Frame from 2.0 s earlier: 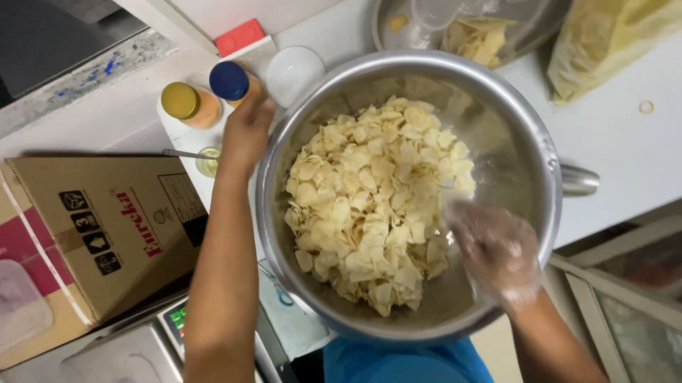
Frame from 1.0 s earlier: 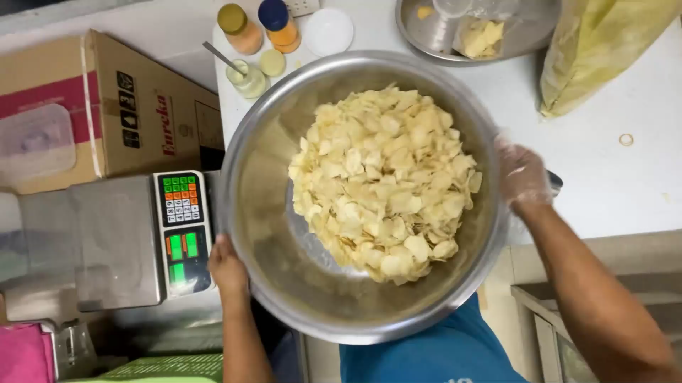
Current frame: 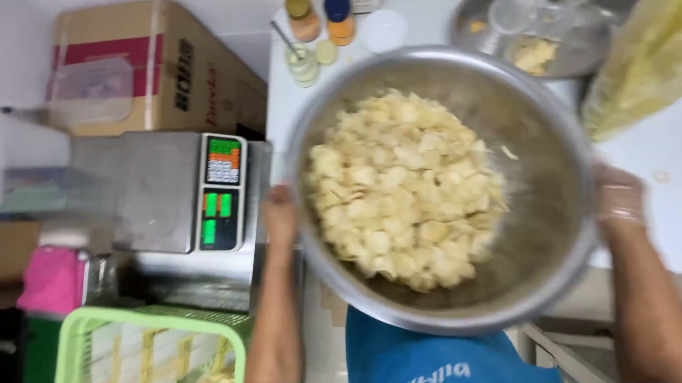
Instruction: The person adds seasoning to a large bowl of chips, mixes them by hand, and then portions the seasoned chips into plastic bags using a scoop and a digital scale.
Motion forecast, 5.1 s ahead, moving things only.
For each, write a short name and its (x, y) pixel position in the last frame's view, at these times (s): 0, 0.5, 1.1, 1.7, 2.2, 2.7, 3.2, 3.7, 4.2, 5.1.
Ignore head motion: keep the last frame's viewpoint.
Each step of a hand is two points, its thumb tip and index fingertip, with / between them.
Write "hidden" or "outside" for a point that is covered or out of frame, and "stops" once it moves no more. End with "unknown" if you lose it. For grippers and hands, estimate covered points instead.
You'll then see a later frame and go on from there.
large steel bowl of chips: (440, 189) (428, 168) (400, 166) (427, 142) (405, 155) (416, 204) (441, 104) (417, 193) (440, 115) (410, 208)
left hand: (272, 187)/(277, 186) (237, 189)/(251, 198) (249, 166)/(256, 177) (235, 185)/(252, 203) (251, 132)/(261, 147) (260, 202)/(274, 215) (265, 206)/(276, 216) (276, 189)/(283, 192) (251, 220)/(264, 235) (264, 203)/(274, 221)
right hand: (582, 170)/(583, 179) (615, 109)/(614, 152) (567, 148)/(571, 172) (620, 115)/(614, 145) (571, 149)/(569, 168) (555, 163)/(555, 183) (620, 158)/(614, 178) (570, 177)/(569, 192) (641, 144)/(639, 186) (554, 167)/(548, 196)

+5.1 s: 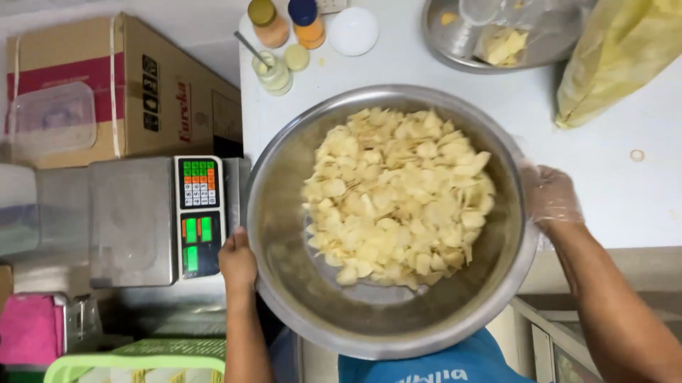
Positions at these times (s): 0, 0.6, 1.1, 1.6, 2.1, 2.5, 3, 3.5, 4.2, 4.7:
large steel bowl of chips: (391, 220) (425, 104) (419, 209) (411, 170) (413, 186) (416, 215) (428, 119) (397, 191) (411, 195) (414, 177)
left hand: (243, 227)/(255, 244) (243, 213)/(256, 224) (260, 221)/(272, 227) (222, 217)/(243, 231) (234, 171)/(249, 179) (268, 231)/(275, 231) (227, 241)/(244, 258) (237, 180)/(248, 185) (231, 217)/(248, 228) (250, 181)/(265, 197)
right hand: (531, 163)/(528, 192) (605, 142)/(602, 177) (551, 163)/(550, 189) (596, 130)/(602, 161) (558, 162)/(556, 186) (560, 164)/(567, 182) (641, 136)/(635, 177) (544, 173)/(543, 187) (572, 131)/(577, 160) (564, 158)/(564, 191)

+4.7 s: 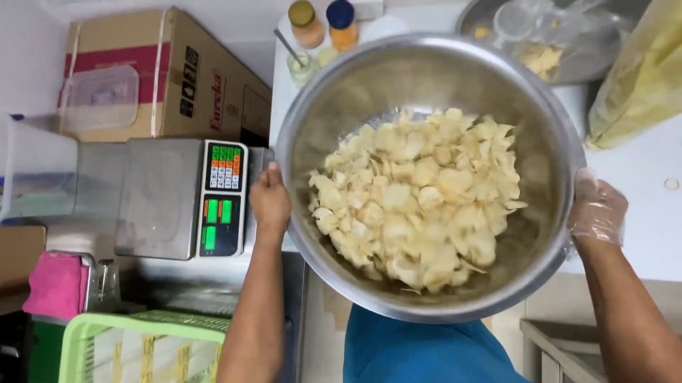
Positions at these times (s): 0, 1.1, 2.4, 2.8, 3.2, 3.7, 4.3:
large steel bowl of chips: (430, 177) (412, 139) (398, 142) (408, 142) stops
left hand: (269, 165)/(282, 182) (301, 188)/(294, 182) (285, 198)/(286, 196) (338, 303)/(343, 304) (362, 284)/(365, 270) (326, 268)/(329, 262) (386, 228)/(363, 197)
right hand: (587, 168)/(585, 202) (379, 91)/(364, 100) (341, 202)/(327, 175) (401, 152)/(395, 128) (426, 187)/(438, 153) (449, 193)/(441, 168) (417, 194)/(404, 175)

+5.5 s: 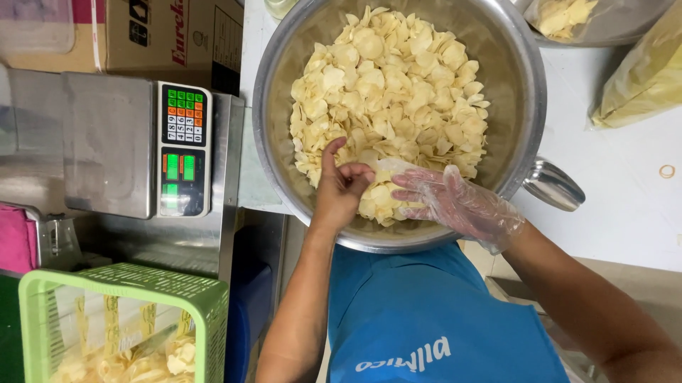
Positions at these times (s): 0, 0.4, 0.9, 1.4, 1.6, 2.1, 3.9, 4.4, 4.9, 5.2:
large yellow plastic bag: (644, 77) (644, 77) (644, 77) (644, 77) (644, 77) (644, 77) hidden hidden outside outside
left hand: (375, 176)/(344, 137) (371, 174)/(339, 142) (383, 195)/(352, 163) (394, 205)/(395, 145) (386, 217)/(368, 146) (390, 196)/(369, 126) unknown
right hand: (448, 163)/(394, 172) (452, 164)/(395, 171) (445, 161)/(393, 161) (405, 208)/(382, 202) (425, 224)/(400, 220) (444, 196)/(420, 171) unknown

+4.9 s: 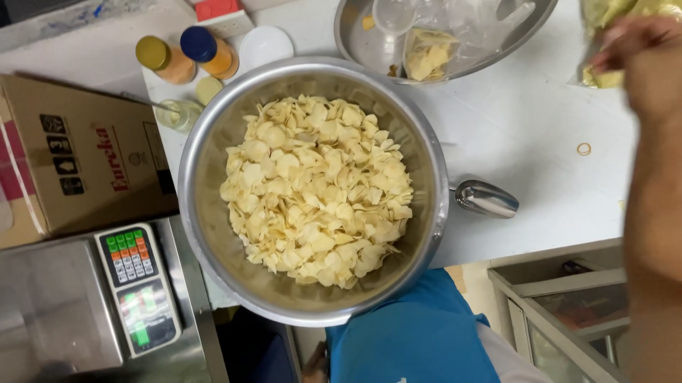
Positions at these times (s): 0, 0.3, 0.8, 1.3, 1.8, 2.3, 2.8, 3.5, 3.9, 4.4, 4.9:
metal scoop: (485, 199) (485, 199) (485, 199) (484, 201) (482, 204) (488, 176) (498, 129) (360, 145) (341, 155) (366, 144) (328, 156)
small clear bag of chips: (428, 54) (428, 54) (433, 37) (317, 243) (302, 293) (294, 296) (255, 348) (235, 358) (245, 321) (251, 319) (249, 353)
large yellow plastic bag: (613, 62) (599, 84) stops
left hand: (323, 354)/(325, 341) (328, 351)/(324, 344) (316, 366)/(313, 347) (260, 263)/(310, 209) (249, 291)/(285, 254) (241, 304)/(271, 267) (196, 363)/(226, 314) (194, 377)/(217, 325) (195, 354)/(225, 307) (208, 363)/(231, 306) outside/(231, 341)
right hand: (620, 42)/(606, 38) (483, 89)/(480, 105) (471, 22)/(475, 22) (359, 234)/(353, 241) (476, 178)/(472, 175) (462, 209)/(466, 210) (533, 157)/(536, 171) (380, 144)/(397, 143) (376, 151)/(383, 161) (395, 133)/(412, 131) (354, 152)/(367, 162)

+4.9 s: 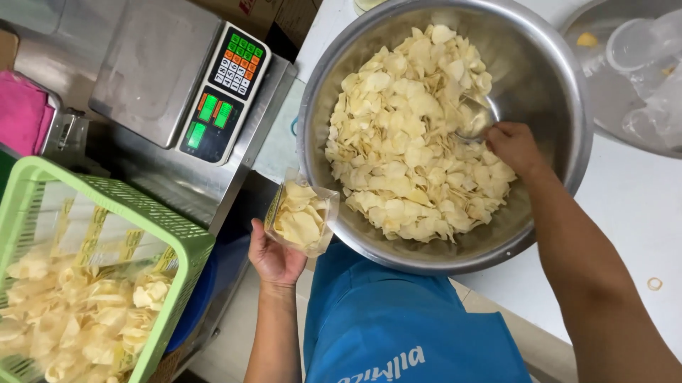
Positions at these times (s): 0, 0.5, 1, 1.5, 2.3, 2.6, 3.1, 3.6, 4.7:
metal scoop: (474, 117) (519, 137) (446, 109) (560, 102) (264, 12) (259, 13) outside outside outside
small clear bag of chips: (300, 216) (329, 167) (371, 134) (342, 131) (101, 157) (110, 148) (121, 49) (99, 44) (99, 34)
left hand: (254, 222)/(292, 196) (281, 164)/(317, 149) (315, 114)/(365, 115) (302, 94)/(352, 97) (67, 159)/(115, 132) (71, 150)/(117, 124) (112, 71)/(147, 64) (31, 61)/(97, 49) (128, 71)/(52, 24)
right hand: (487, 133)/(491, 149) (553, 145)/(572, 174) (485, 139)/(515, 125) (547, 169)/(548, 182) (259, 66)/(275, 56) (257, 65)/(272, 57) (123, 77)/(128, 30) (112, 65)/(119, 29) (264, 72)/(247, 16)

